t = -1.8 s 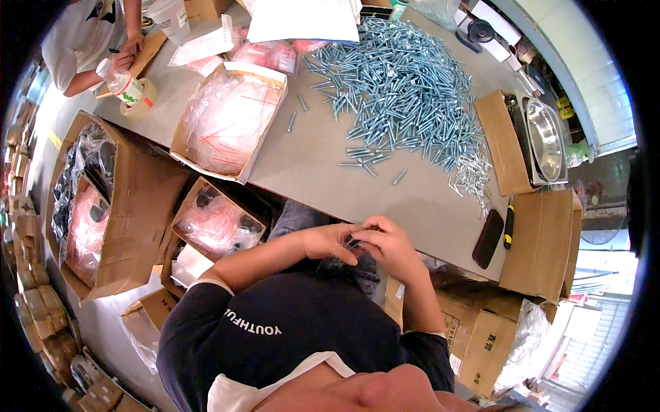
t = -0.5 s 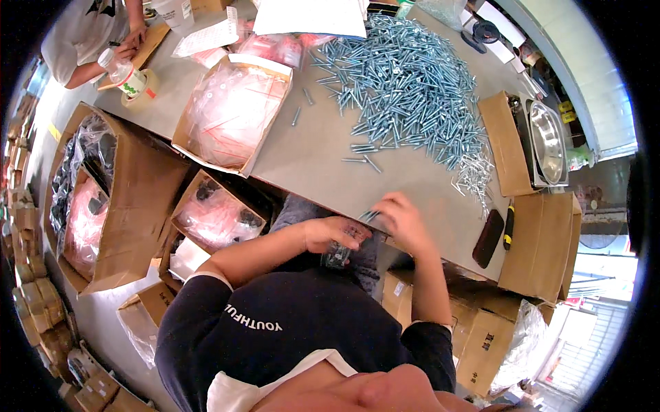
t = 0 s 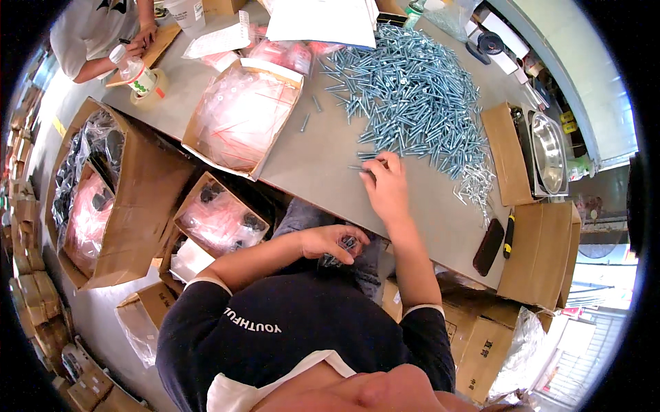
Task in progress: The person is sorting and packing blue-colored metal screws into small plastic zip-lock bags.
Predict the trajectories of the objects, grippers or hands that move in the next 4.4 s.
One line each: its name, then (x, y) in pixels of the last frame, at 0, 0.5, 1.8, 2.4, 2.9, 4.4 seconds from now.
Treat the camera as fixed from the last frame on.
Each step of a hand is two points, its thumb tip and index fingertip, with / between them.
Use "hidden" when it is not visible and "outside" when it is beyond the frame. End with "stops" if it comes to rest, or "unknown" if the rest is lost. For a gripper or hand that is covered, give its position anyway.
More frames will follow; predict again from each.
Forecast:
small clear zip-lock bag: (337, 254) (335, 254) (361, 230) (333, 261) (335, 261) (390, 202)
small bunch of blue screws: hidden hidden (378, 157) (368, 159) (355, 238) hidden
left hand: (352, 265)/(368, 246) (352, 256)/(366, 242) (370, 225)/(389, 189) (354, 247)/(365, 236) (353, 259)/(369, 244) (380, 183)/(381, 179)
right hand: (367, 175)/(371, 167) (377, 174)/(378, 162) (421, 183)/(420, 174) (371, 166)/(371, 157) (368, 236)/(365, 232) (395, 199)/(399, 194)

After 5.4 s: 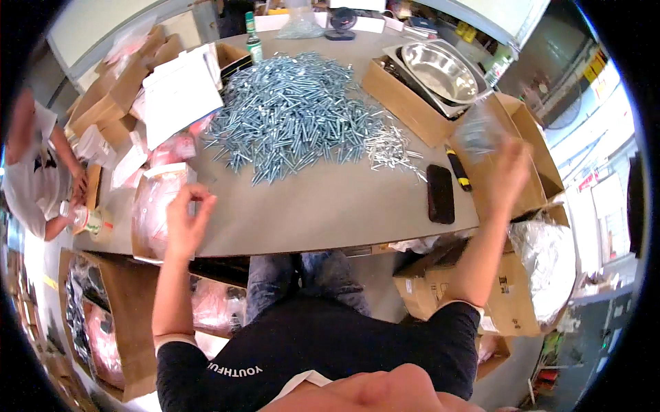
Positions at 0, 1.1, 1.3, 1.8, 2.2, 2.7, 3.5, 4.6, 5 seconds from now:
small clear zip-lock bag: hidden hidden (162, 190) (164, 196) (158, 213) (256, 238) (287, 241) (297, 269) (302, 271)
small bunch of blue screws: hidden hidden hidden hidden hidden hidden hidden (328, 157) (333, 182)
left hand: (211, 199)/(205, 196) (176, 184)/(174, 184) (163, 185)/(156, 185) (165, 185)/(162, 186) (158, 197)/(153, 203) (260, 238)/(263, 242) (287, 248)/(280, 251) (309, 285)/(305, 258) (313, 287)/(314, 263)
right hand: (508, 140)/(506, 142) (300, 221)/(303, 215) (291, 225)/(294, 219) (275, 238)/(278, 233) (276, 243)/(278, 239) (263, 247)/(264, 232) (295, 238)/(291, 234) (334, 161)/(330, 153) (339, 185)/(338, 174)

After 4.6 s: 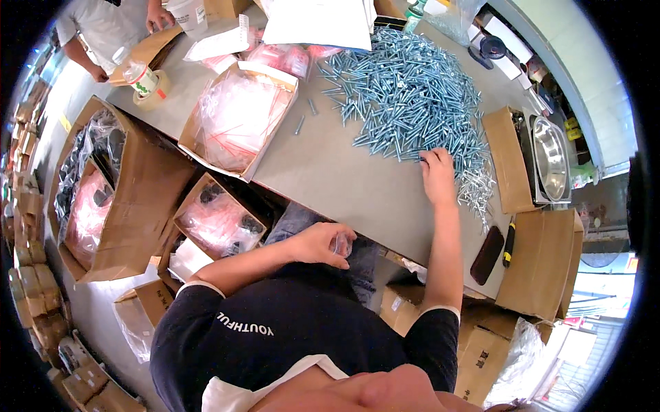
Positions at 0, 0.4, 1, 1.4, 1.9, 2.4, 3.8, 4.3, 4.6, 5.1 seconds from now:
small clear zip-lock bag: (340, 245) (341, 248) (350, 253) (364, 254) (367, 259) (359, 262) stops
small bunch of blue screws: (421, 158) (413, 183) (416, 201) (423, 218) hidden hidden hidden hidden hidden hidden
small bunch of blue screws: hidden hidden hidden hidden hidden (422, 173) (392, 229) hidden hidden hidden
small bunch of blue screws: hidden hidden hidden hidden hidden hidden hidden hidden (438, 168) (414, 196)
left hand: (345, 266)/(353, 238) (346, 270)/(355, 246) (356, 272)/(364, 251) (371, 273)/(378, 259) (372, 277)/(384, 261) (367, 276)/(381, 258) (372, 264)/(382, 255) (365, 283)/(382, 263) (365, 282)/(381, 264) (366, 277)/(381, 262)
right hand: (424, 165)/(425, 156) (417, 189)/(422, 179) (416, 207)/(424, 201) (424, 225)/(430, 212) (404, 206)/(405, 198) (424, 182)/(427, 179) (400, 231)/(397, 222) (425, 185)/(431, 175) (433, 172)/(444, 162) (417, 210)/(422, 198)

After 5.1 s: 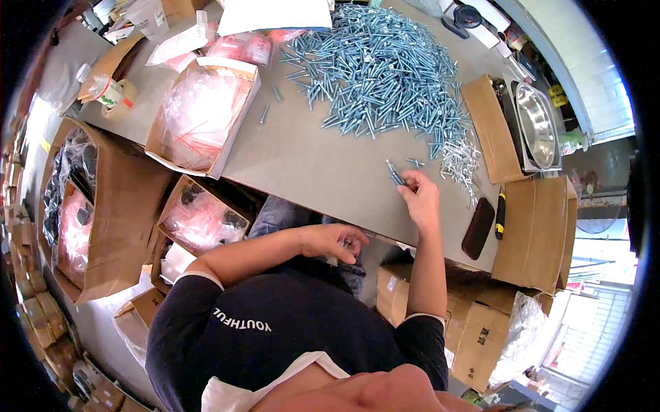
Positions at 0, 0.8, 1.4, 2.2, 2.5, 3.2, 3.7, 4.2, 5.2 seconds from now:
small bunch of blue screws: (396, 175) (385, 184) (354, 237) hidden hidden hidden hidden hidden hidden
small bunch of blue screws: (416, 163) (416, 163) (416, 163) (381, 203) hidden hidden hidden hidden hidden
left hand: (352, 265)/(367, 246) (356, 261)/(367, 243) (354, 262)/(367, 248) (356, 251)/(368, 245) (356, 258)/(370, 245) (353, 265)/(368, 246) (354, 264)/(368, 244) (355, 257)/(370, 244) (352, 264)/(368, 246)
right hand: (400, 189)/(405, 176) (385, 194)/(390, 183) (394, 190)/(398, 183) (389, 206)/(387, 196) (404, 183)/(407, 180) (422, 170)/(436, 158) (422, 170)/(429, 159) (387, 210)/(385, 200) (411, 177)/(415, 172)

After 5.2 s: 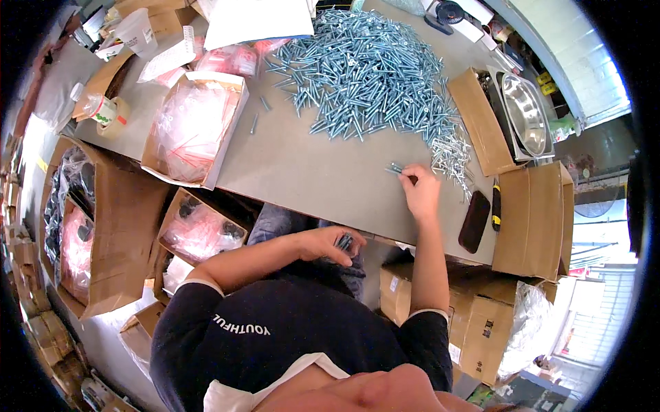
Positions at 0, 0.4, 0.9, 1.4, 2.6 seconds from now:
small bunch of blue screws: (398, 171) (373, 206) hidden hidden hidden
right hand: (403, 176)/(407, 171) (381, 214)/(376, 200) (403, 163)/(402, 153) (379, 144)/(377, 135) (411, 195)/(412, 191)

